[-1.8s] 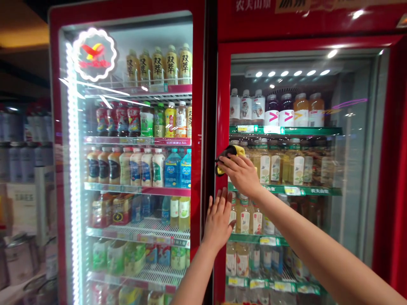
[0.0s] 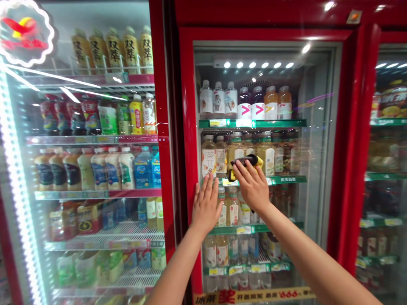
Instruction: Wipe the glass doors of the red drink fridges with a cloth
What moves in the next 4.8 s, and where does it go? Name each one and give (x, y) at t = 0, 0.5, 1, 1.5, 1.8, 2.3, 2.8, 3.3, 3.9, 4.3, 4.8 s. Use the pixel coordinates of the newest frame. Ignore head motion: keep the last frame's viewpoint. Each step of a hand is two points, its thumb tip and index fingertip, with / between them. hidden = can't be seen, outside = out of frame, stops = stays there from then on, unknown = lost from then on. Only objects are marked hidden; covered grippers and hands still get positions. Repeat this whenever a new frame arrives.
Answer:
yellow and black cloth: (245, 165) (267, 162) (280, 159) (297, 149) (309, 158) (314, 158) (326, 147) (325, 134) (323, 136) (319, 134) (300, 135)
left hand: (220, 199)/(218, 178) (237, 193)/(238, 171) (253, 190)/(257, 169) (262, 187)/(266, 167) (269, 187)/(274, 167) (284, 187)/(289, 167) (294, 180)/(299, 161) (296, 173)/(303, 153) (289, 170)/(294, 150) (281, 168)/(286, 148) (270, 169)/(272, 149)
right hand: (241, 176)/(233, 162) (262, 175)/(254, 160) (275, 172)/(267, 157) (290, 162)/(284, 147) (302, 167)/(303, 150) (311, 168)/(303, 153) (321, 161)/(320, 142) (322, 143)/(319, 127) (318, 144)/(311, 133) (308, 145)/(305, 132) (295, 149)/(289, 136)

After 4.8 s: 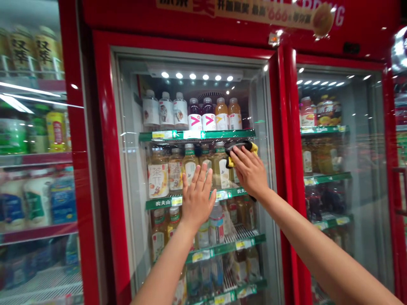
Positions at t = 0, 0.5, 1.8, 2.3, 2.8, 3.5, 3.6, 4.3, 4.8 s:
yellow and black cloth: (241, 151) (225, 161) (182, 152) (163, 160) (142, 163) (121, 152) (121, 157) (121, 137) (147, 143)
left hand: (214, 190)/(212, 168) (197, 195)/(193, 173) (152, 214)/(148, 191) (136, 220)/(131, 196) (129, 229)/(131, 204) (131, 229)/(129, 205) (131, 229)/(129, 204) (131, 229)/(131, 206) (134, 228)/(127, 204)
right hand: (239, 166)/(231, 153) (223, 173)/(213, 162) (178, 168)/(168, 154) (159, 177)/(145, 162) (139, 181)/(124, 168) (122, 174)/(101, 166) (121, 175)/(100, 169) (121, 159)/(107, 148) (143, 164)/(130, 147)

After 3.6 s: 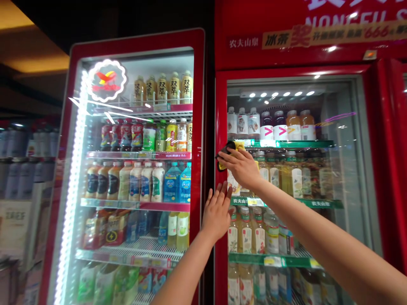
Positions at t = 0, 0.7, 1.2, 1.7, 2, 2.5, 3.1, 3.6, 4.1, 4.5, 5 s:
yellow and black cloth: (230, 151) (234, 136) (252, 141) (271, 149) (279, 147) (302, 146) (342, 154) (356, 157) (362, 148) (363, 148) (357, 142)
left hand: (231, 208)/(232, 188) (232, 208)/(231, 190) (233, 207)/(231, 187) (239, 196)/(240, 177) (249, 181)/(251, 161) (267, 176)/(271, 157) (281, 175)/(292, 156) (299, 176)/(312, 157) (314, 173)/(326, 153) (318, 169)/(330, 150) (318, 166)/(329, 148)
right hand: (229, 164)/(216, 158) (232, 153)/(222, 144) (245, 157)/(238, 144) (260, 161)/(256, 146) (274, 160)/(266, 146) (295, 159)/(287, 144) (328, 160)/(324, 143) (347, 162)/(339, 148) (360, 156)/(350, 140) (363, 155)/(352, 138) (352, 146)/(338, 135)

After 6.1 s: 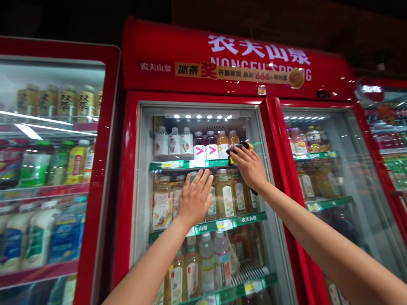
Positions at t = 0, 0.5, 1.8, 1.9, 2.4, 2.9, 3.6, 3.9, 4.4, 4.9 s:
yellow and black cloth: (240, 152) (232, 156) (186, 171) (185, 162) (171, 159) (153, 161) (150, 166) (149, 158) (137, 167) (135, 173)
left hand: (213, 194)/(214, 177) (194, 200)/(196, 182) (149, 208)/(154, 188) (147, 210)/(153, 189) (145, 214)/(140, 193) (144, 219)/(139, 198) (143, 225)/(140, 205) (141, 225)/(139, 205) (137, 228)/(135, 205) (134, 231)/(134, 208)
right hand: (237, 164)/(228, 155) (227, 168)/(220, 157) (186, 181)/(171, 173) (183, 174)/(169, 163) (169, 170)/(156, 158) (148, 176)/(135, 167) (147, 176)/(138, 177) (147, 172)/(134, 171) (136, 181)/(120, 177) (132, 189)/(118, 185)

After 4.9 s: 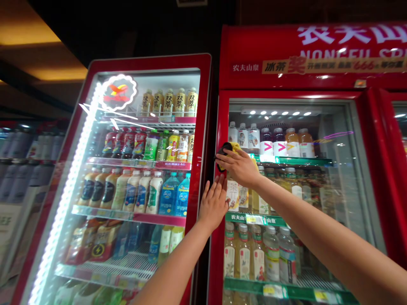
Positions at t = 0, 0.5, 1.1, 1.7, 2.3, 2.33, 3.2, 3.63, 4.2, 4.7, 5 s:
yellow and black cloth: (229, 152) (235, 142) (241, 146) (271, 137) (307, 148) (305, 148) (337, 139) (348, 139) (361, 156) (360, 159) (356, 131)
left hand: (226, 198)/(227, 180) (225, 196)/(226, 179) (231, 191)/(231, 174) (247, 182)/(251, 164) (263, 180)/(268, 161) (264, 180)/(268, 161) (286, 180)/(291, 160) (300, 181)/(308, 160) (310, 185)/(319, 167) (319, 182)/(326, 163) (322, 182)/(330, 162)
right hand: (227, 165)/(215, 160) (229, 153)/(222, 141) (239, 157)/(229, 146) (266, 149)/(258, 135) (296, 156)/(289, 140) (295, 158)/(288, 142) (327, 148)/(320, 132) (342, 146)/(329, 132) (356, 160)/(346, 144) (360, 162)/(348, 147) (357, 135)/(347, 123)

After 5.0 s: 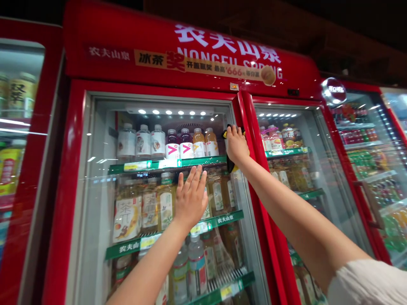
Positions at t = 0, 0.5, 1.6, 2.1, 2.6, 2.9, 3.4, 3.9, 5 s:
yellow and black cloth: (233, 136) (230, 135) (183, 144) (162, 153) (143, 157) (128, 144) (104, 147) (90, 155) (87, 137)
left hand: (206, 192)/(207, 171) (196, 182)/(196, 162) (149, 194)/(151, 173) (117, 204)/(122, 181) (97, 205)/(102, 182) (90, 210)/(96, 188) (90, 215)/(97, 193) (81, 224)/(90, 200) (74, 229)/(82, 204)
right hand: (233, 140)/(229, 129) (224, 141)/(218, 130) (178, 154)/(167, 144) (159, 164)/(145, 156) (132, 172)/(125, 163) (114, 158)/(108, 149) (88, 163)/(81, 155) (76, 172)/(64, 168) (64, 154)/(60, 142)

